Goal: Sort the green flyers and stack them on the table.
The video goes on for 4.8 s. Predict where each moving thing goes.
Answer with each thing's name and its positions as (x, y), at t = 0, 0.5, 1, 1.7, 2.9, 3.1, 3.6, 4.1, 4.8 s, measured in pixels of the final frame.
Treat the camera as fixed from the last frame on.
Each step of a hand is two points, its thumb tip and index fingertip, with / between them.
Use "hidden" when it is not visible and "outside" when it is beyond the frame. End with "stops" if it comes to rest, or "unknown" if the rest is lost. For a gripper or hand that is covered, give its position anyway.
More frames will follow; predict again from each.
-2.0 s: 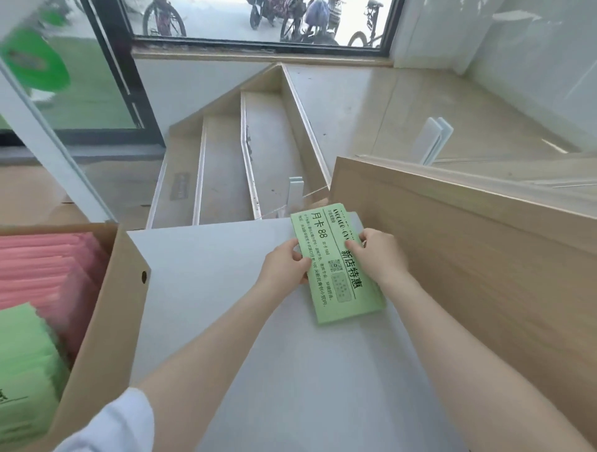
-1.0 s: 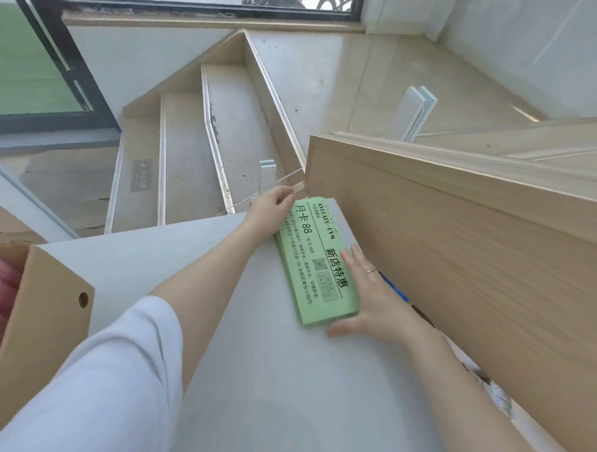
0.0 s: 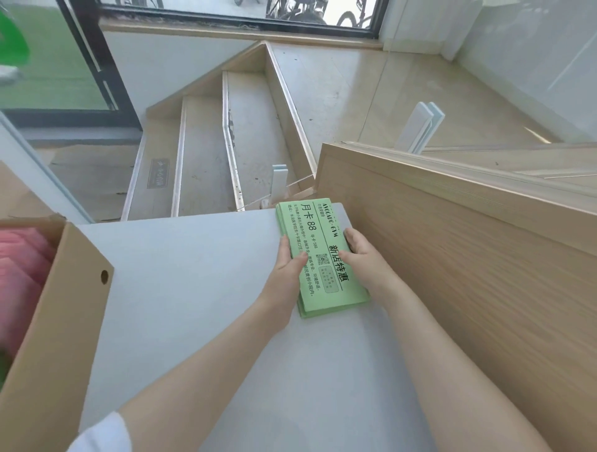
left hand: (308, 256)/(297, 233) (182, 319)/(199, 295) outside outside outside outside unknown
right hand: (339, 255)/(330, 232) (214, 305)/(193, 296) outside outside outside outside outside outside outside

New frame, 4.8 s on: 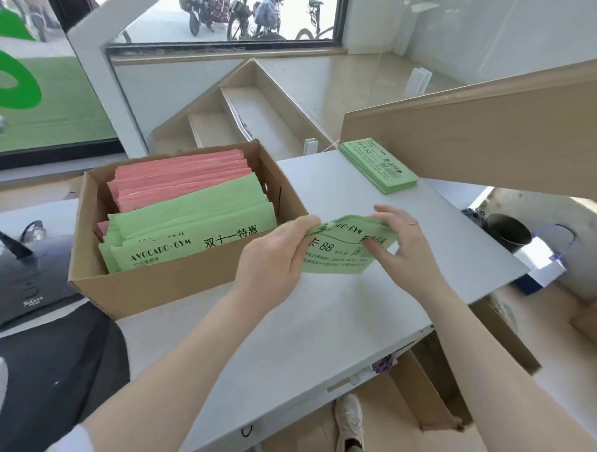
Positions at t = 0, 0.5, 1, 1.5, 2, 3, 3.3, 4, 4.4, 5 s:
green 88 flyer bunch: (342, 245) (399, 176) (385, 147) (380, 166) (381, 166) stops
green 365 flyer bunch: (194, 242) (194, 242) (194, 242) (194, 242) (194, 242) (194, 242) (194, 242) (203, 243) (209, 225) (293, 327)
left hand: (308, 234)/(317, 220) (369, 161)/(365, 161) (366, 143)/(365, 132) (359, 151)/(341, 149) (367, 151)/(350, 158) (279, 162)/(300, 153) (157, 225)/(169, 217) (169, 241)/(174, 223) (162, 219)/(162, 206) (258, 343)/(251, 346)
right hand: (366, 239)/(364, 215) (414, 172)/(412, 169) (394, 140)/(391, 140) (389, 148)/(390, 148) (398, 148)/(394, 148) (305, 176)/(294, 179) (212, 216)/(194, 215) (207, 243)/(205, 227) (217, 205)/(220, 202) (333, 305)/(336, 295)

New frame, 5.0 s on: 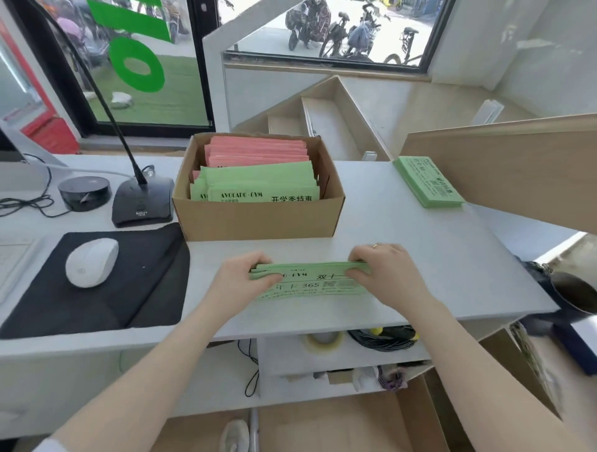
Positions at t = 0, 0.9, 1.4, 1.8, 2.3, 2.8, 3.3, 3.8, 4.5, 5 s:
green 365 flyer bunch: (310, 281) (328, 265) (387, 236) (434, 203) (431, 173) (427, 183) stops
green 199 flyer bunch: (264, 194) (264, 194) (264, 194) (264, 194) (264, 194) (264, 194) (264, 194) (264, 194) (248, 199) (258, 192)
left hand: (280, 275)/(275, 274) (280, 257)/(285, 244) (364, 196)/(378, 186) (409, 158)/(408, 159) (416, 167)/(414, 159) (418, 176)/(407, 168) (411, 155)/(408, 147) (258, 172)/(262, 173) (227, 180)/(237, 172) (236, 185)/(241, 172)
right hand: (345, 267)/(350, 261) (367, 264)/(368, 253) (414, 231)/(413, 223) (449, 187)/(446, 188) (444, 161)/(442, 163) (438, 170)/(431, 168) (410, 160)/(403, 163) (295, 171)/(287, 175) (267, 190)/(263, 177) (274, 182)/(276, 180)

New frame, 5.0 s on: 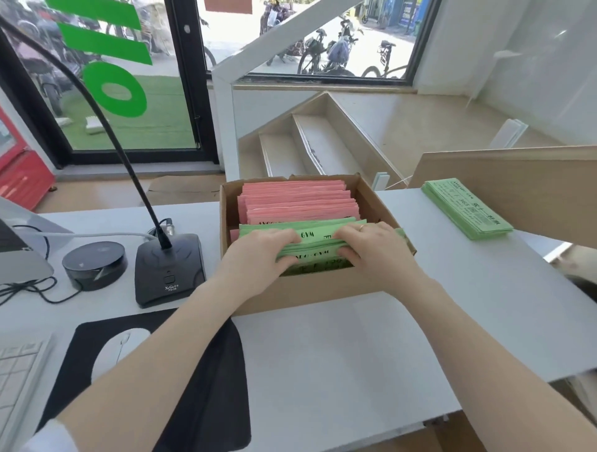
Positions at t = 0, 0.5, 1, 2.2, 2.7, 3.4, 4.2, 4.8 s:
green 199 flyer bunch: (315, 253) (343, 342) (358, 340) (464, 268) (428, 231) (423, 215) stops
left hand: (296, 251)/(298, 233) (325, 328)/(324, 313) (311, 330)/(310, 307) (436, 238)/(425, 235) (455, 263)/(414, 226) (436, 240)/(413, 218) (281, 247)/(285, 234) (284, 258)/(282, 238)
right hand: (340, 244)/(340, 240) (362, 316)/(358, 303) (396, 348)/(402, 337) (504, 267)/(512, 263) (462, 250)/(466, 243) (455, 238)/(462, 231) (330, 242)/(312, 235) (316, 262)/(321, 255)

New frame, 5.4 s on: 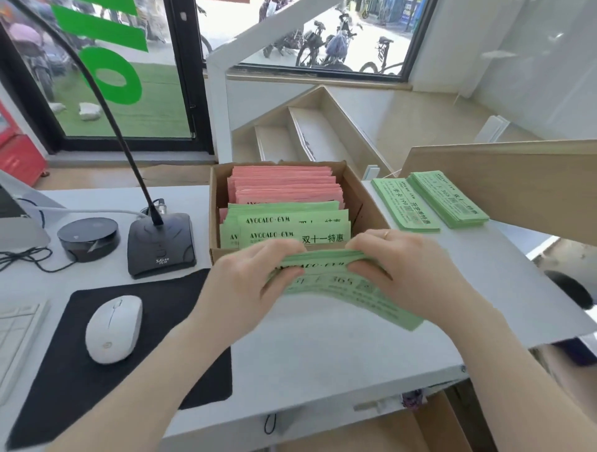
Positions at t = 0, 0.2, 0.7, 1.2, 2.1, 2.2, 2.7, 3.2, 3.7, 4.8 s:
green 365 flyer bunch: (331, 282) (331, 346) (343, 343) (373, 334) (448, 224) (445, 212) (402, 205) (400, 208) (408, 198) (406, 202)
left hand: (302, 266)/(302, 244) (305, 346)/(309, 315) (302, 358)/(295, 330) (323, 334)/(325, 316) (428, 202)/(423, 196) (434, 208)/(431, 191) (394, 199)/(395, 197) (392, 185)/(382, 178) (409, 209)/(392, 198) (268, 225)/(274, 206)
right hand: (351, 261)/(353, 258) (345, 331)/(344, 318) (396, 350)/(391, 334) (427, 340)/(435, 322) (468, 228)/(466, 217) (460, 216)/(460, 206) (416, 201)/(419, 202) (406, 191)/(404, 189) (417, 214)/(423, 199) (307, 229)/(291, 212)

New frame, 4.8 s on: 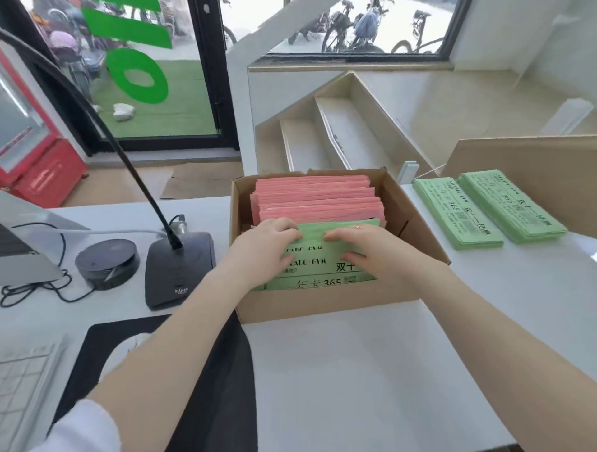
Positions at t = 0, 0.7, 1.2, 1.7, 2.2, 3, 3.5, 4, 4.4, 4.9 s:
green 365 flyer bunch: (317, 266) (319, 263) (318, 263) (383, 372) (389, 374) (466, 332) (519, 245) (459, 208) (454, 213) (483, 199)
left hand: (296, 251)/(303, 228) (297, 260)/(307, 237) (302, 264)/(304, 249) (368, 373)/(369, 361) (337, 377)/(335, 352) (428, 315)/(445, 307) (508, 222)/(501, 211) (442, 196)/(447, 193) (440, 190)/(422, 180) (483, 197)/(489, 181)
right hand: (342, 255)/(323, 235) (339, 260)/(321, 241) (342, 263)/(338, 257) (412, 355)/(404, 341) (452, 385)/(461, 366) (507, 335)/(508, 316) (534, 237)/(526, 225) (468, 195)/(471, 192) (459, 197)/(457, 193) (479, 204)/(470, 189)

